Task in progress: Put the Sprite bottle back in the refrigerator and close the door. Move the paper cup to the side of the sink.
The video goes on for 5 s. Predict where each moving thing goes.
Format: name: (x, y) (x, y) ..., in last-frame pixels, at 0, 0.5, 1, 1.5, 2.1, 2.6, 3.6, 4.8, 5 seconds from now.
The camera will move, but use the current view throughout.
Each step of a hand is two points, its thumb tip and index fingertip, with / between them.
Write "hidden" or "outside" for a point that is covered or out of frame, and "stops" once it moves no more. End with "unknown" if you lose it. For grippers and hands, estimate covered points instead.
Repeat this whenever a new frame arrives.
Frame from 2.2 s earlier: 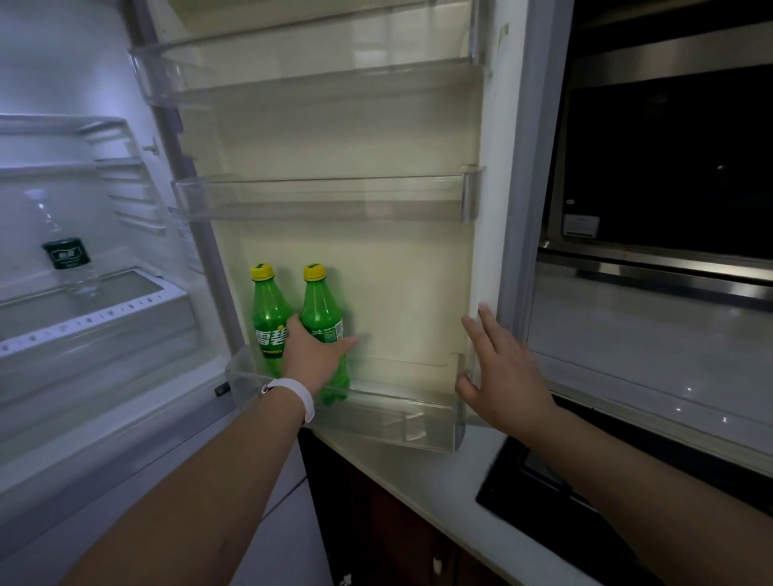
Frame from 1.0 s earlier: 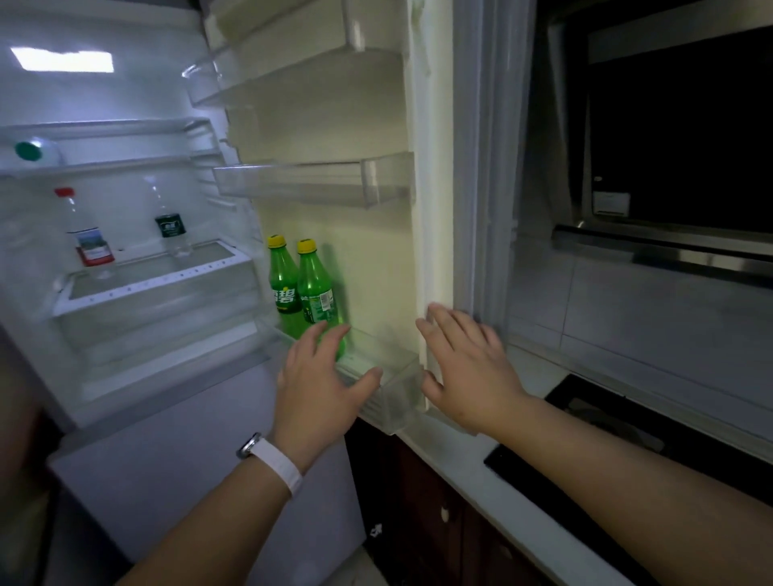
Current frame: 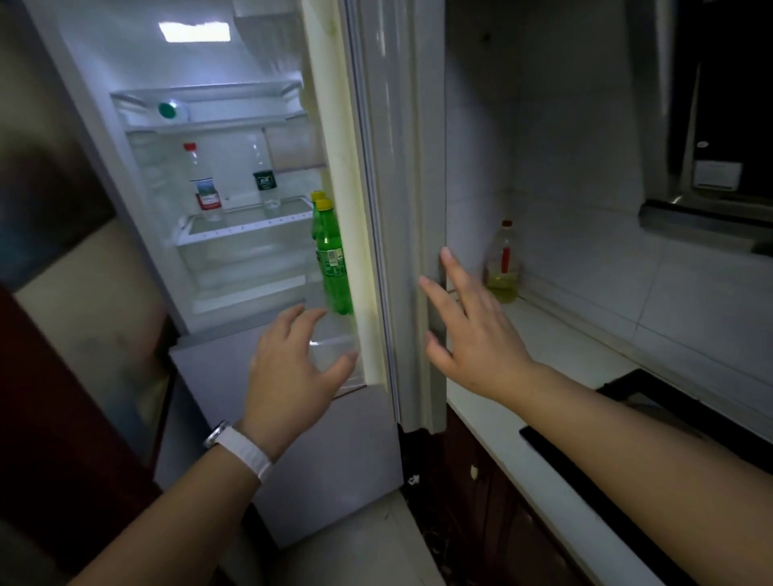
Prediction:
white upper refrigerator door: (380, 205) (248, 224) (176, 211) (175, 189) (221, 177) (217, 184) (223, 179) (234, 202) (234, 202)
left hand: (351, 351)/(322, 312) (234, 382)/(207, 343) (171, 393)/(146, 353) (157, 383)/(135, 350) (183, 323)/(152, 298) (187, 313)/(159, 293) (188, 295)/(163, 272) (333, 295)/(334, 271) (369, 305)/(374, 277)
right hand: (430, 336)/(426, 276) (298, 348)/(298, 272) (182, 340)/(206, 269) (151, 323)/(166, 258) (205, 293)/(188, 249) (207, 287)/(190, 251) (207, 279)/(183, 248) (359, 300)/(372, 272) (396, 315)/(414, 285)

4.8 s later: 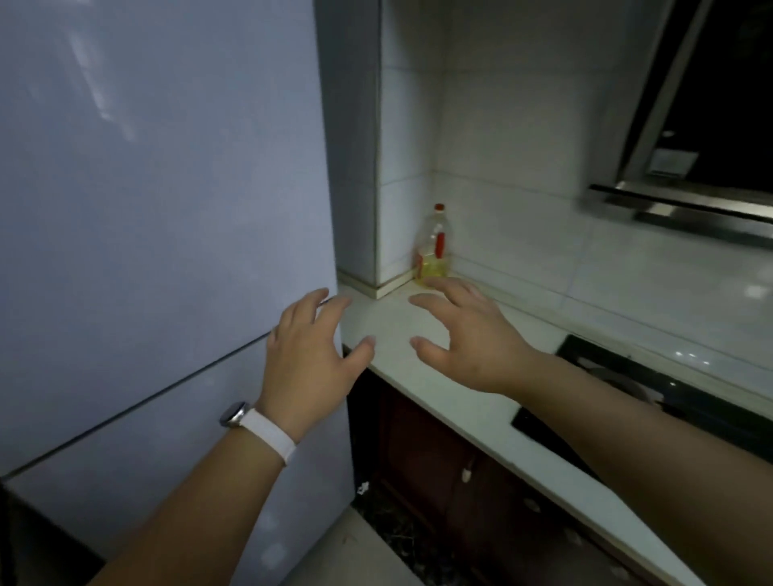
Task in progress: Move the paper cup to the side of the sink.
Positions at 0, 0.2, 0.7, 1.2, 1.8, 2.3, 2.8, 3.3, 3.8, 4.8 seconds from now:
left hand: (371, 336)/(348, 296) (443, 347)/(421, 300) outside outside unknown
right hand: (412, 338)/(410, 292) (487, 354)/(488, 307) outside outside unknown

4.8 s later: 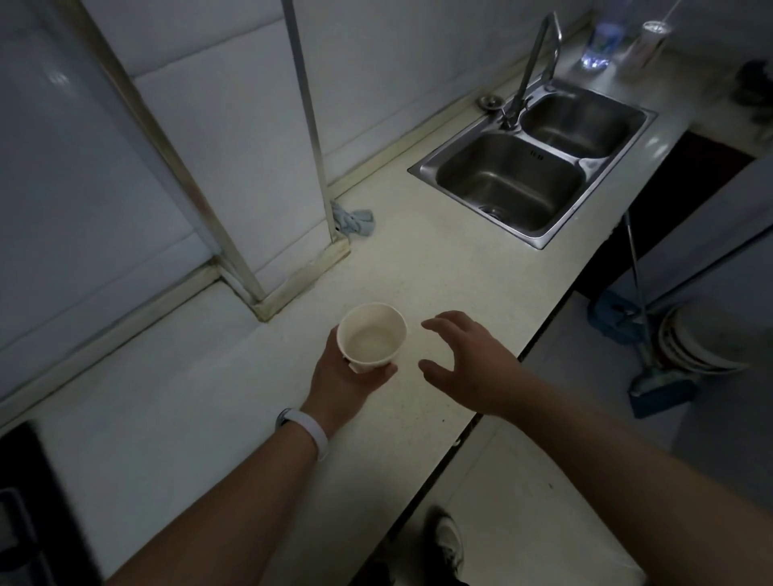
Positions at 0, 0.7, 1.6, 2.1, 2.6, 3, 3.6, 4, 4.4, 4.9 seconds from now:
white paper cup with orange logo: (371, 340) (449, 299) outside outside outside outside outside outside (684, 15) (657, 35)
left hand: (399, 365)/(363, 323) (472, 348)/(438, 279) outside outside outside outside outside (749, 7)/outside (701, 24)/(673, 13) (669, 45)/(647, 31)
right hand: (416, 362)/(421, 316) (507, 365)/(522, 305) outside outside outside outside outside outside (719, 24)/(716, 13) (693, 38)/(690, 28)

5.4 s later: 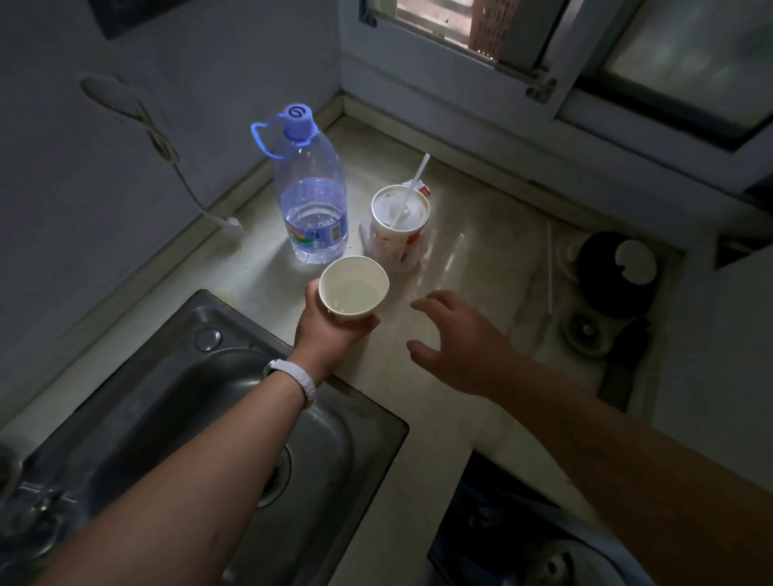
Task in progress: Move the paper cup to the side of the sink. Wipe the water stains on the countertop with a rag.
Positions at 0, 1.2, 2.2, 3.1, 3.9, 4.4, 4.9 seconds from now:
white paper cup with orange logo: (354, 291) (356, 307) (356, 307) hidden hidden hidden hidden
left hand: (377, 319)/(334, 277) outside/(261, 450) unknown
right hand: (404, 341)/(410, 296) (500, 567)/(476, 410) unknown

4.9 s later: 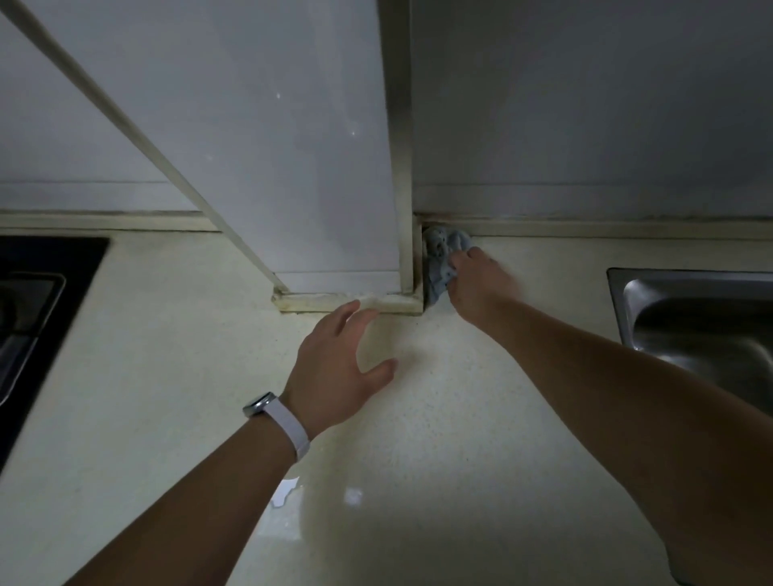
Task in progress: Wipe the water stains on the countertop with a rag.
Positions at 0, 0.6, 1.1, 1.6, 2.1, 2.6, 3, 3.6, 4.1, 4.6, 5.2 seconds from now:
blue-gray rag: (442, 256) (454, 264) (344, 336) (180, 406) (185, 437) (221, 437) (220, 436) (296, 438) (378, 425) (393, 397) (265, 377)
left hand: (394, 357)/(374, 305) (415, 354)/(398, 296) (369, 370)/(371, 363) (136, 410)/(124, 419) (161, 484)/(152, 457) (206, 466)/(207, 406) (232, 462)/(233, 417) (329, 461)/(322, 407) (425, 445)/(402, 388) (435, 412)/(417, 370) (289, 377)/(268, 350)
right hand: (455, 277)/(453, 252) (480, 238)/(474, 244) (331, 312)/(310, 315) (187, 423)/(184, 421) (199, 421)/(207, 427) (243, 424)/(251, 414) (259, 424)/(268, 412) (340, 411)/(346, 401) (436, 399)/(439, 390) (449, 394)/(453, 386) (365, 404)/(373, 396)

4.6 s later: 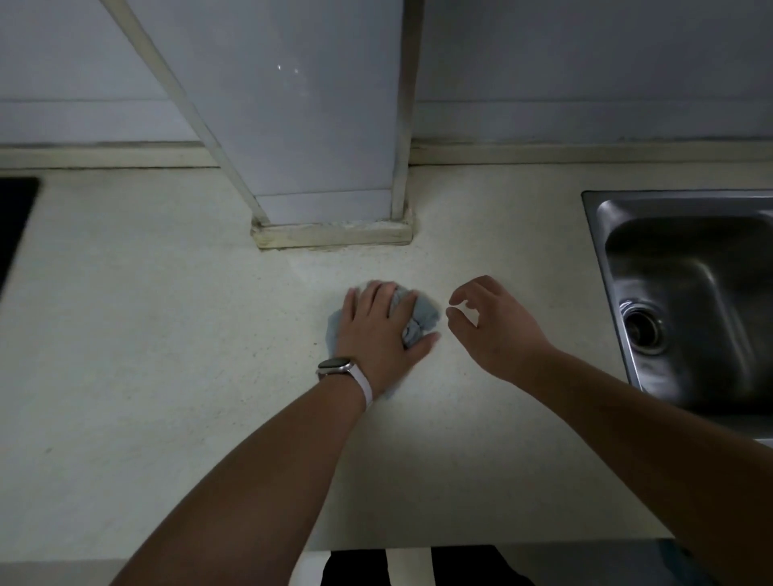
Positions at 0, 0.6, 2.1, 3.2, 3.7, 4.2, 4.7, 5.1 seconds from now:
blue-gray rag: (386, 326) (244, 320) (322, 395) (335, 296) (135, 351) (236, 401) (380, 364) (393, 355)
left hand: (432, 332)/(410, 297) (278, 313)/(251, 289) (373, 398)/(340, 356) (364, 289)/(352, 265) (162, 335)/(148, 319) (273, 391)/(264, 366) (439, 365)/(433, 332) (439, 337)/(435, 324)
right hand: (449, 307)/(450, 302) (366, 324)/(371, 319) (373, 344)/(377, 332) (442, 297)/(444, 293) (319, 333)/(326, 325) (313, 365)/(323, 350) (444, 356)/(447, 344) (491, 332)/(489, 319)

